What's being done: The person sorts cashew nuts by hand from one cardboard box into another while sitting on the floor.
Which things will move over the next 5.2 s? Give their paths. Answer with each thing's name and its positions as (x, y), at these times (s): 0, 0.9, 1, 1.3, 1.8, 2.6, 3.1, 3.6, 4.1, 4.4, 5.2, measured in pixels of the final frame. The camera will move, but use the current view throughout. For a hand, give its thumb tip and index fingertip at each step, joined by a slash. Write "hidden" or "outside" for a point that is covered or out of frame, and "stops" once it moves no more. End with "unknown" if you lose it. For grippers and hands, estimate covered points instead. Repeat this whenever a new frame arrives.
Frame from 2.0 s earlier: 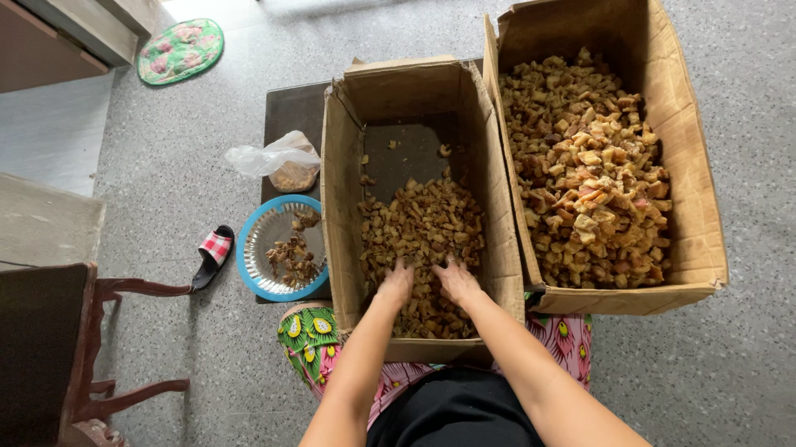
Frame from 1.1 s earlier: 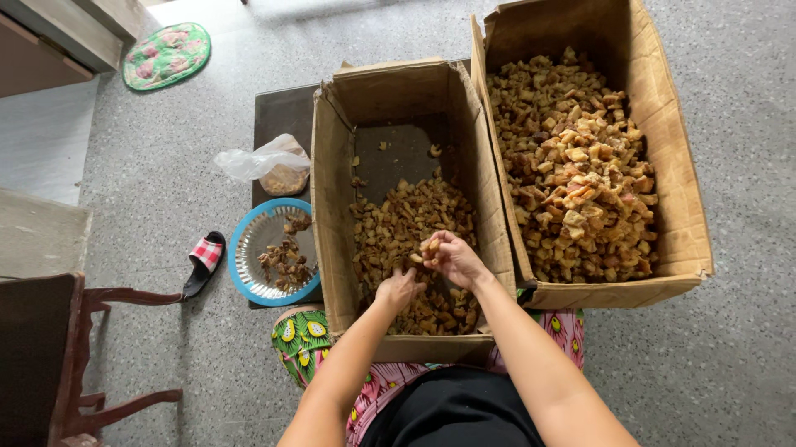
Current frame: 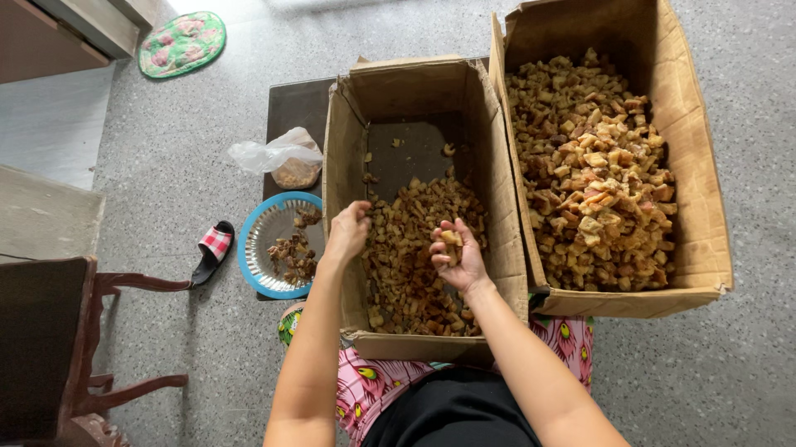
handful of golden-brown nut pieces: (450, 243) (468, 250) (468, 251) (464, 253) (446, 239) (485, 222) (466, 226) (457, 233) (458, 235) (543, 189) hidden
left hand: (365, 218)/(368, 206) (413, 204)/(418, 197) (417, 205)/(423, 192) (437, 219)/(438, 210) (427, 229)/(437, 222) (380, 221)/(380, 212) (448, 224)/(449, 210) (443, 225)/(439, 221) (418, 225)/(425, 228) (392, 281)/(391, 280) (369, 216)/(383, 196)
right hand: (460, 219)/(448, 225) (482, 233)/(474, 229) (481, 235)/(474, 230) (478, 236)/(470, 232) (466, 223)/(450, 216) (504, 196)/(486, 198) (483, 200)/(465, 196) (471, 211)/(453, 207) (481, 206)/(463, 206) (560, 163)/(548, 166) (451, 228)/(446, 225)

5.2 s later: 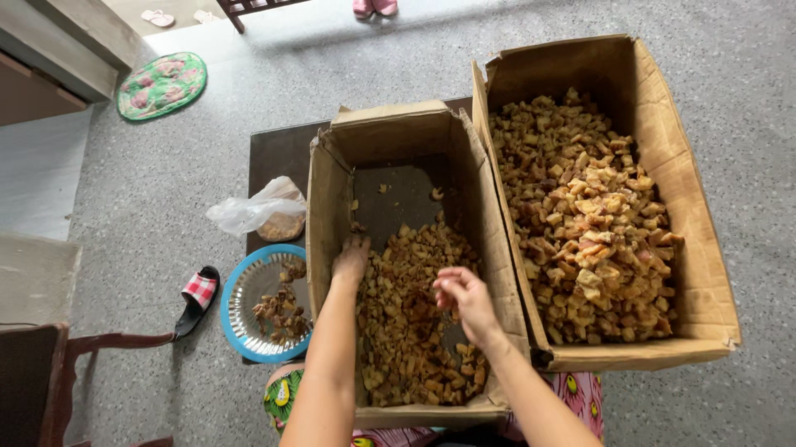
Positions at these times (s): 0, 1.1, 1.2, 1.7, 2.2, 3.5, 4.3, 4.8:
handful of golden-brown nut pieces: hidden (415, 295) (417, 294) (410, 292) hidden (437, 324) (433, 331) (421, 293)
left hand: (355, 259)/(368, 237) (389, 288)/(403, 269) (401, 297)/(407, 278) (396, 288)/(391, 287) (400, 282)/(397, 281) (344, 226)/(349, 217) (428, 263)/(416, 252) (406, 256)/(422, 270)
right hand: (441, 281)/(435, 277) (437, 271)/(408, 273) (436, 271)/(408, 274) (420, 290)/(407, 282) (410, 296)/(397, 288) (434, 299)/(430, 309) (433, 304)/(429, 308) (456, 273)/(432, 274)

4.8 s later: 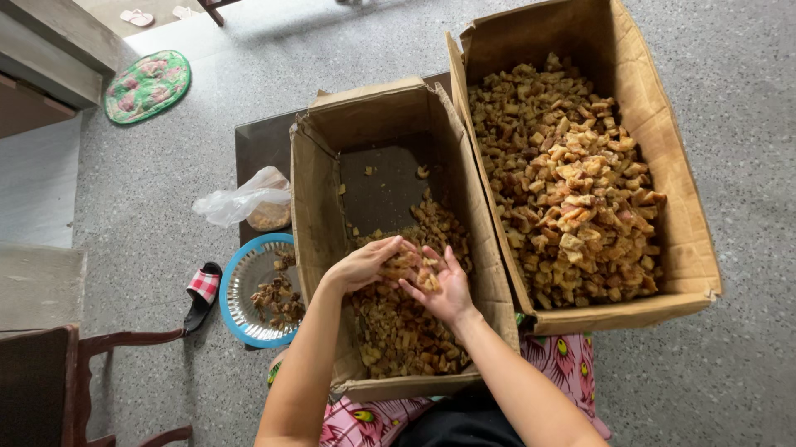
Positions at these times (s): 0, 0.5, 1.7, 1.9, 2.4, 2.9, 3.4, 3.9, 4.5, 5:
handful of golden-brown nut pieces: (417, 271) (422, 277) (425, 280) (425, 280) (423, 283) (451, 269) hidden hidden hidden hidden
handful of golden-brown nut pieces: hidden hidden hidden hidden hidden hidden hidden (386, 264) (422, 264) (449, 264)
left hand: (399, 236)/(416, 249) (418, 265)/(424, 255) (407, 280)/(405, 267) (397, 271)/(398, 257) (337, 269)/(339, 259) (269, 283)/(257, 273) (368, 263)/(381, 244) (377, 264)/(391, 255) (421, 249)/(424, 232) (398, 240)/(414, 248)
right hand: (450, 250)/(427, 253) (437, 252)/(414, 244) (433, 254)/(418, 256) (436, 255)/(423, 255) (433, 252)/(416, 251) (448, 241)/(442, 248) (580, 149)/(594, 139) (429, 243)/(420, 239) (451, 281)/(449, 271) (466, 252)/(447, 258)

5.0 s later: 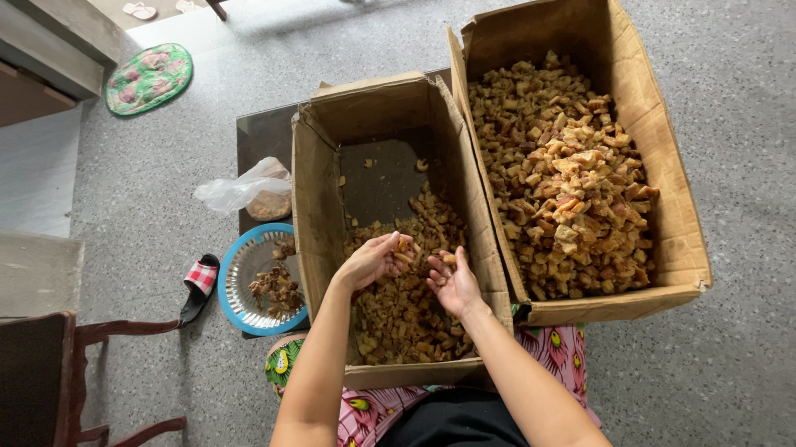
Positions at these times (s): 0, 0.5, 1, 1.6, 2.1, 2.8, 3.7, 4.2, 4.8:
handful of golden-brown nut pieces: (445, 260) (429, 272) (438, 288) (438, 285) (423, 253) (426, 256) (436, 274) (430, 291) (439, 265)
left hand: (396, 233)/(411, 242) (400, 238)/(401, 238) (432, 207)/(427, 186) (437, 223)/(434, 219) (423, 233)/(438, 243) (396, 227)/(401, 216) (416, 182)/(419, 166) (446, 209)/(438, 187) (394, 209)/(419, 215)
right hand: (462, 247)/(443, 254) (435, 251)/(424, 258) (447, 267)/(433, 273) (448, 266)/(436, 270) (453, 237)/(422, 234) (445, 231)/(421, 225) (447, 252)/(436, 253) (437, 271)/(427, 271) (460, 248)/(442, 241)

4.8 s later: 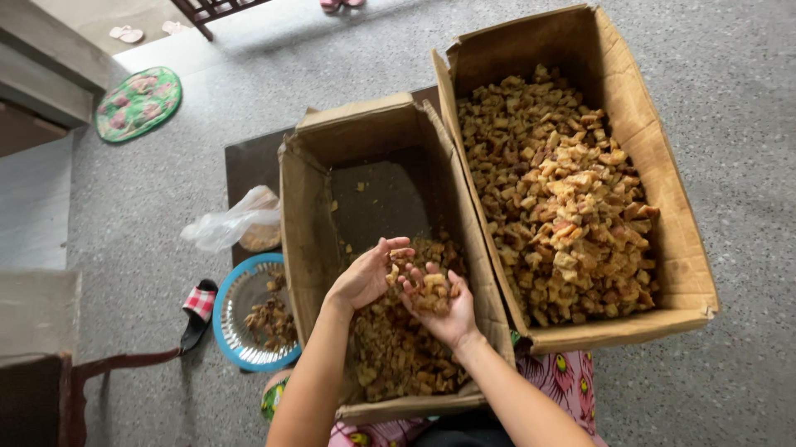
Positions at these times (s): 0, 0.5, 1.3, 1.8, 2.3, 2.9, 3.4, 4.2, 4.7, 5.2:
handful of golden-brown nut pieces: (430, 291) (411, 301) hidden hidden hidden hidden hidden hidden hidden hidden
handful of golden-brown nut pieces: hidden hidden hidden hidden (419, 282) (417, 299) (402, 290) (411, 290) (420, 286) (422, 286)
left hand: (381, 239)/(407, 242) (362, 283)/(379, 269) (380, 298)/(382, 274) (391, 307)/(386, 281) (366, 307)/(363, 289) (395, 290)/(402, 281) (388, 289)/(389, 276) (379, 295)/(380, 277) (408, 311)/(409, 291) (390, 292)/(405, 295)
right hand: (451, 272)/(431, 266) (425, 274)/(410, 275) (582, 116)/(597, 109) (427, 279)/(419, 243) (420, 289)/(414, 269) (431, 277)/(412, 266) (413, 291)/(405, 279) (418, 281)/(406, 276) (428, 275)/(407, 271) (435, 274)/(422, 273)

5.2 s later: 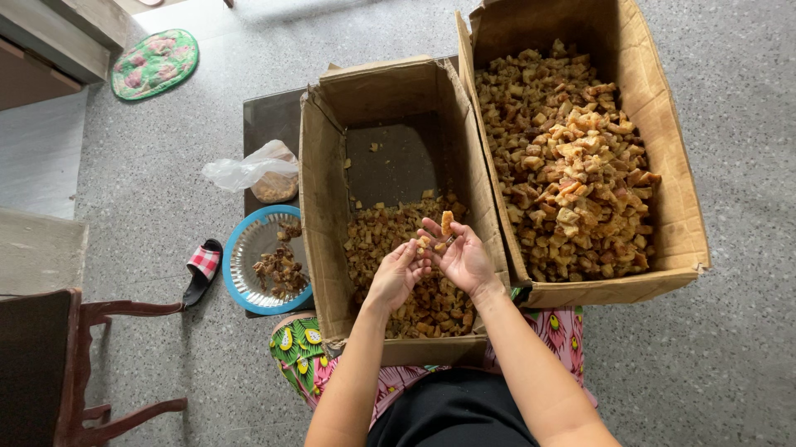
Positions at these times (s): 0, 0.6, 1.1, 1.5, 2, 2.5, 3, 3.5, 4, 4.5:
handful of golden-brown nut pieces: (443, 235) (427, 240) (462, 238) (458, 254) (431, 257) (425, 257) (465, 256) (457, 255) (415, 260) (420, 253)
left hand: (411, 240)/(425, 244) (423, 244)/(416, 232) (364, 266)/(369, 260) (387, 282)/(397, 261) (398, 258)/(408, 249) (383, 250)/(393, 230) (402, 287)/(407, 264) (384, 272)/(388, 251) (399, 262)/(406, 237) (412, 262)/(401, 249)
right hand: (456, 224)/(444, 222) (433, 229)/(426, 220) (465, 217)/(458, 220) (458, 230)/(453, 236) (437, 234)/(412, 238) (440, 231)/(417, 236) (470, 232)/(464, 238) (463, 230)/(456, 234) (423, 233)/(397, 238) (432, 228)/(419, 231)

